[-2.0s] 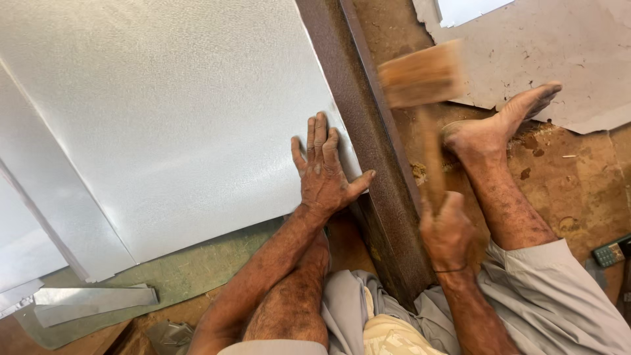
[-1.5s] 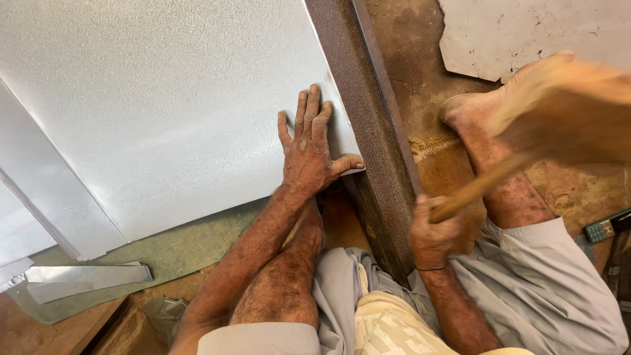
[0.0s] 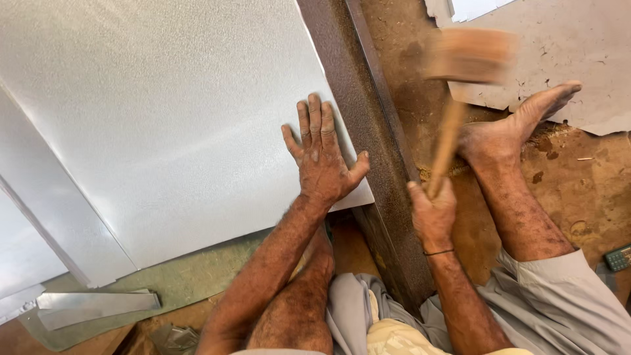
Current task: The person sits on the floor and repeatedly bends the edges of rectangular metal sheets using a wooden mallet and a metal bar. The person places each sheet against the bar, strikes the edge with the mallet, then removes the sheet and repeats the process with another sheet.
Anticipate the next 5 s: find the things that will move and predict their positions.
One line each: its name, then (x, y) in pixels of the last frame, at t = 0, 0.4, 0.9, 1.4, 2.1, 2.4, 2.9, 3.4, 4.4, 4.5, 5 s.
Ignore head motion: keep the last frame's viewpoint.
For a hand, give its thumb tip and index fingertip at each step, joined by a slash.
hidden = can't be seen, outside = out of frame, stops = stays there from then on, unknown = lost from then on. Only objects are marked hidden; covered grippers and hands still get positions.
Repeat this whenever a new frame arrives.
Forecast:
wooden mallet: (461, 89) (590, 131) (433, 91) (528, 74) (508, 9) (586, 8) outside (440, 46) stops
rectangular metal sheet with a crease: (168, 118) (170, 130) (162, 144) (166, 156) (178, 158) (170, 150) (164, 151) (162, 140) (287, 52) (271, 45) (179, 116)
left hand: (362, 148)/(323, 101) (363, 142)/(321, 94) (365, 135)/(321, 79) (362, 121)/(316, 63) (357, 91)/(305, 26) (358, 89)/(307, 23) (353, 89)/(299, 20) (259, 239)/(277, 236) (218, 201)/(203, 186) (193, 197)/(179, 185) (130, 214)/(108, 215)
right hand: (404, 183)/(417, 185) (422, 180)/(429, 188) (392, 182)/(405, 183) (399, 163)/(407, 170) (391, 124)/(406, 132) (408, 101)/(418, 106) (369, 83)/(378, 88) (340, 129)/(349, 116) (341, 242)/(341, 232) (336, 249)/(337, 240) (371, 165)/(375, 178)

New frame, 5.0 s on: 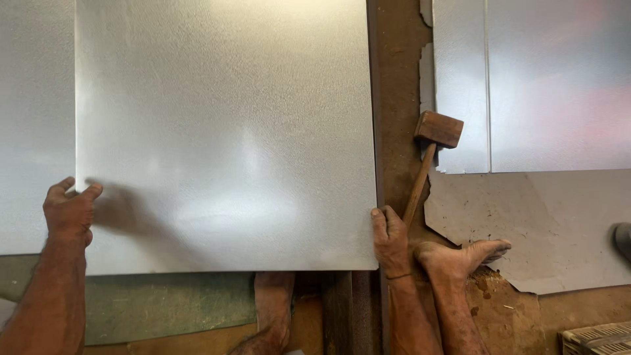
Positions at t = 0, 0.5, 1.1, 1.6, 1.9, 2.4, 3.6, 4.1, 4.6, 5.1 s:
wooden mallet: (432, 150) (432, 150) (432, 150) (442, 137) (438, 179) (386, 255) (520, 300) (380, 251) (397, 302) outside
rectangular metal sheet with a crease: (227, 113) (217, 106) (231, 113) (244, 133) (255, 164) (264, 183) (269, 175) (251, 167) (224, 140) (235, 136)
left hand: (102, 188)/(71, 182) (310, 260)/(323, 267) (332, 240)/(338, 244) (331, 237)/(337, 238) (333, 241)/(336, 240) (338, 241)/(338, 239) (333, 238)/(337, 241) (328, 237)/(332, 238) (227, 217)/(224, 216) (248, 226)/(246, 225)
right hand: (374, 208)/(372, 222) (353, 188)/(356, 201) (354, 192)/(358, 204) (410, 186)/(428, 186) (409, 232)/(411, 238) (362, 330)/(362, 333) (411, 327)/(412, 329) (365, 333)/(374, 329) outside outside

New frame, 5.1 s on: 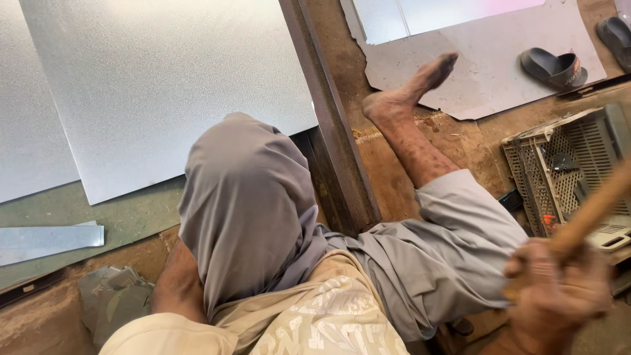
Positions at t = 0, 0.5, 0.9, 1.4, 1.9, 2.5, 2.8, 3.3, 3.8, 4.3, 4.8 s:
wooden mallet: (596, 212) (600, 274) outside outside outside outside outside outside outside outside outside
rectangular metal sheet with a crease: (168, 74) (176, 65) (176, 65) (136, 1) outside outside outside outside outside outside outside
left hand: (210, 155)/(209, 157) (199, 153)/(201, 154) (159, 34)/(157, 34) outside outside outside outside outside outside outside outside
right hand: (539, 250)/(548, 246) (607, 249)/(603, 244) (427, 112)/(439, 105) outside outside outside outside outside outside outside outside

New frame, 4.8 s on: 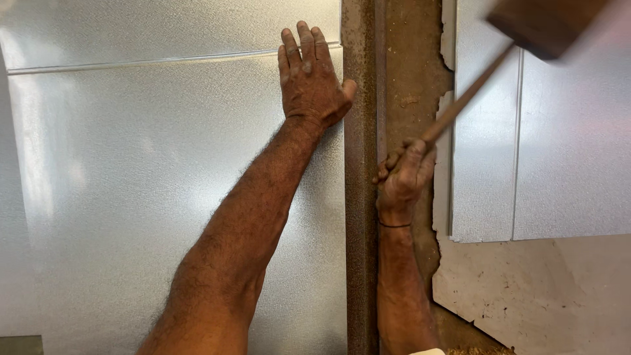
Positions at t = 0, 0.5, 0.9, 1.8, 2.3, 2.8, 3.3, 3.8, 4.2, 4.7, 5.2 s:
wooden mallet: (518, 41) (405, 38) (373, 52) (390, 59) (504, 73) (562, 146) (393, 104) (541, 142) (447, 111) (427, 116) (499, 144)
rectangular metal sheet with a crease: (177, 173) (174, 171) (172, 175) (186, 160) (185, 157) (202, 153) (217, 150) (215, 145) (215, 146) (218, 152) (222, 152)
left hand: (346, 81)/(310, 29) (343, 83)/(309, 30) (342, 84)/(308, 31) (341, 106)/(311, 41) (338, 110)/(308, 45) (346, 162)/(316, 101) (334, 172)/(321, 112) (330, 173)/(316, 114) (329, 173)/(315, 114) (324, 171)/(310, 115) (341, 225)/(308, 169)
right hand: (412, 138)/(393, 137) (390, 138)/(375, 148) (382, 139)/(369, 152) (392, 156)/(385, 160) (408, 145)/(388, 152) (413, 183)/(400, 181) (380, 199)/(376, 204) (409, 186)/(400, 182) (367, 170)/(371, 177) (356, 200)/(363, 203) (417, 230)/(408, 224)

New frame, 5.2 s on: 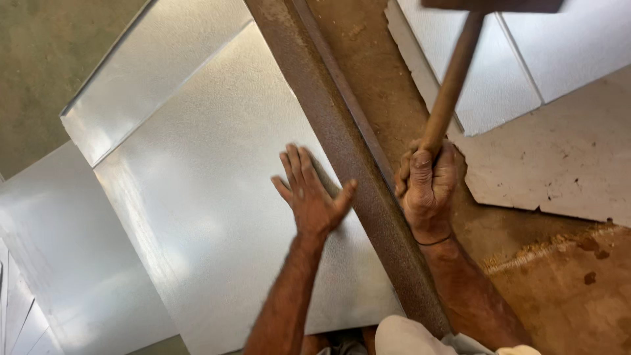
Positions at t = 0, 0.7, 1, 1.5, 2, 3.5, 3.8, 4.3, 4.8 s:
wooden mallet: (475, 25) (405, 106) (397, 120) (374, 176) (527, 84) (388, 125) (391, 127) (430, 141) (503, 183)
rectangular metal sheet with a crease: (225, 168) (235, 173) (234, 170) (228, 170) (235, 168) (249, 161) (247, 164) (242, 161) (239, 173)
left hand: (355, 181)/(303, 145) (359, 209)/(319, 172) (359, 207)/(318, 170) (356, 209)/(318, 173) (336, 155)/(297, 114) (340, 181)/(304, 123) (340, 182)/(304, 123) (338, 182)/(303, 124) (332, 188)/(327, 132)
right hand: (415, 164)/(410, 158) (401, 204)/(402, 208) (404, 220)/(406, 222) (407, 249)/(411, 253) (403, 171)/(398, 183) (392, 212)/(404, 213) (393, 221)/(403, 221) (400, 235)/(410, 233) (431, 250)/(435, 249)

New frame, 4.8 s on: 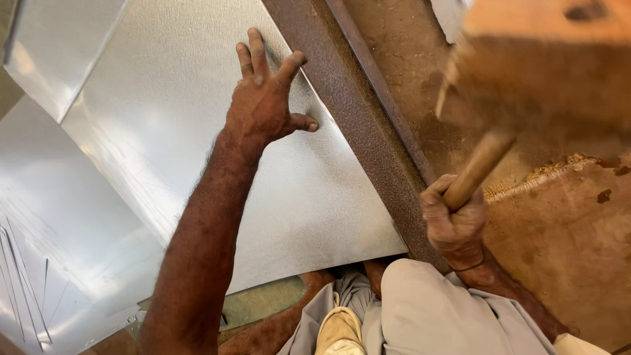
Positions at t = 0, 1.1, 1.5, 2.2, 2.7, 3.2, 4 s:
wooden mallet: (523, 104) (446, 147) (457, 191) (480, 112) (527, 160) (449, 174) (544, 159)
rectangular metal sheet with a crease: (202, 123) (265, 91) (214, 153) (258, 145) (277, 149) (281, 141) (282, 138)
left hand: (315, 129)/(301, 59) (353, 121)/(331, 86) (341, 133)/(339, 97) (356, 155)/(360, 93) (359, 159)/(362, 96) stops
right hand: (427, 193)/(434, 191) (440, 237)/(453, 229) (442, 256)/(471, 246) (458, 223)/(467, 219) (464, 230)/(476, 229) (465, 245)/(480, 242) (486, 232)/(496, 241)

